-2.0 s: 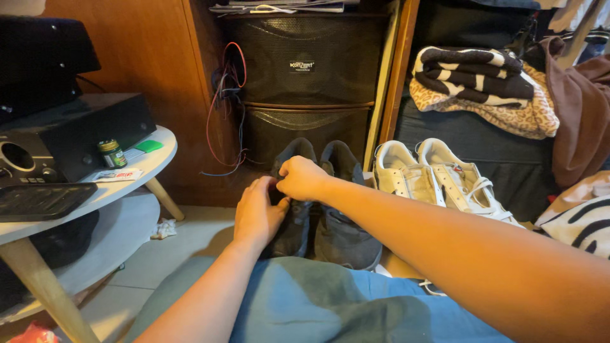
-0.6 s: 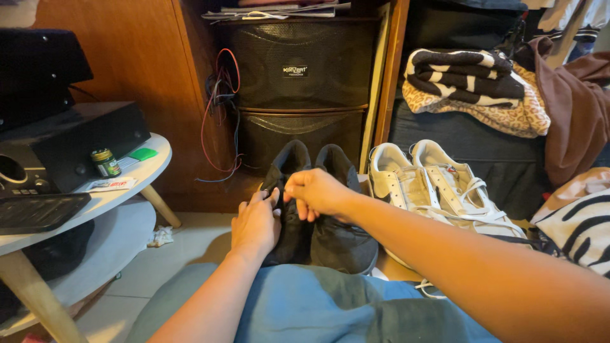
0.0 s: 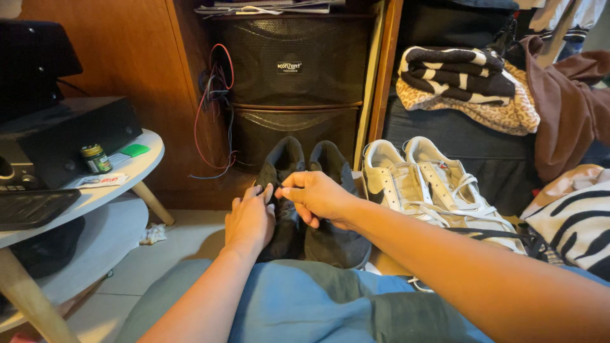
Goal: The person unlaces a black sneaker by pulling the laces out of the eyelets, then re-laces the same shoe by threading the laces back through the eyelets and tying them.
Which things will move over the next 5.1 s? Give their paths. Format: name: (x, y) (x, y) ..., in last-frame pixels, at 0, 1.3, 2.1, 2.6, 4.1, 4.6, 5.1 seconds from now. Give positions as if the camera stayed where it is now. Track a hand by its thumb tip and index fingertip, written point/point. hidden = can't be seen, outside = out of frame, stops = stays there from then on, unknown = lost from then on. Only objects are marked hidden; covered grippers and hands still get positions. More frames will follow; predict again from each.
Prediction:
black shoelace: (281, 198) (276, 194) (277, 192) (272, 193) (288, 175) (287, 171) (287, 179)
left hand: (252, 187)/(260, 175) (252, 162)/(254, 149) (249, 147)/(252, 134) (249, 154)/(247, 142) (273, 141)/(274, 128) (268, 155)/(268, 144) (263, 150)/(269, 136)
right hand: (296, 154)/(301, 138) (309, 168)/(302, 149) (323, 167)/(314, 144) (321, 169)/(309, 149) (324, 159)/(312, 145) (329, 142)/(316, 128) (318, 136)/(307, 123)

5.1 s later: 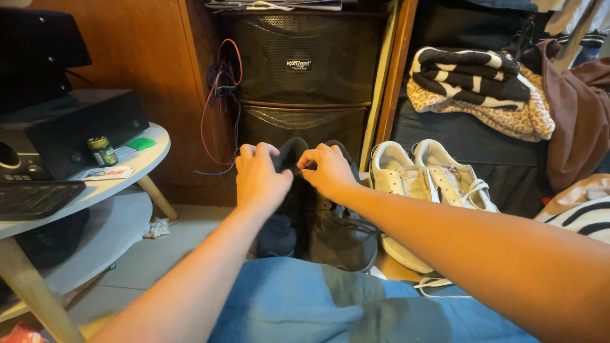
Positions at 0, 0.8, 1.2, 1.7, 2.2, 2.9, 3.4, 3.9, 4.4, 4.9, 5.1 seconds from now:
black shoelace: (294, 175) (298, 181) (294, 183) (294, 181) (292, 175) (297, 189) stops
left hand: (269, 145)/(276, 131) (281, 169)/(284, 156) (282, 170)/(280, 156) (272, 168)/(280, 154) (279, 172)/(282, 160) (273, 169)/(278, 155) (273, 177)/(275, 162) (279, 178)/(279, 165) (274, 176)/(278, 161) (271, 177)/(281, 162) (276, 178)/(282, 165)
right hand: (326, 133)/(316, 118) (331, 128)/(322, 114) (325, 138)/(315, 122) (331, 136)/(320, 119) (334, 130)/(326, 112) (345, 138)/(324, 120) (323, 131)/(317, 117) (325, 128)/(317, 117) (321, 132)/(321, 121) stops

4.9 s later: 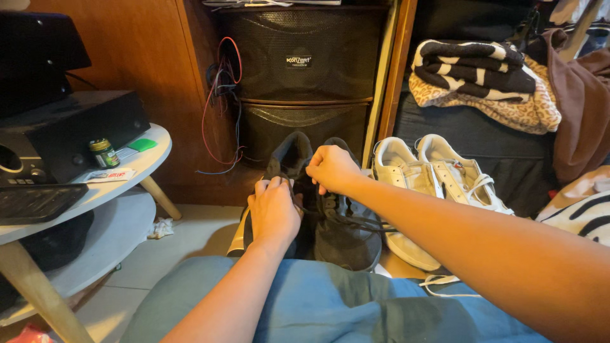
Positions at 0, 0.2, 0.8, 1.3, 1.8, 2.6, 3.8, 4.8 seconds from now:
black shoelace: (296, 186) (296, 186) (290, 192) (275, 194) (273, 187) (279, 196) (297, 172) (296, 177)
left hand: (273, 177)/(283, 162) (278, 177)/(284, 165) (273, 177)/(277, 163) (269, 171)/(266, 160) (271, 172)/(263, 160) (275, 176)/(264, 161) (286, 164)/(284, 153) (278, 170)/(284, 159)
right hand: (327, 132)/(323, 121) (325, 132)/(322, 123) (322, 124)/(311, 109) (314, 138)/(307, 122) (327, 128)/(312, 113) (339, 100)/(337, 87) (330, 111)/(320, 97) (319, 120)/(308, 106)

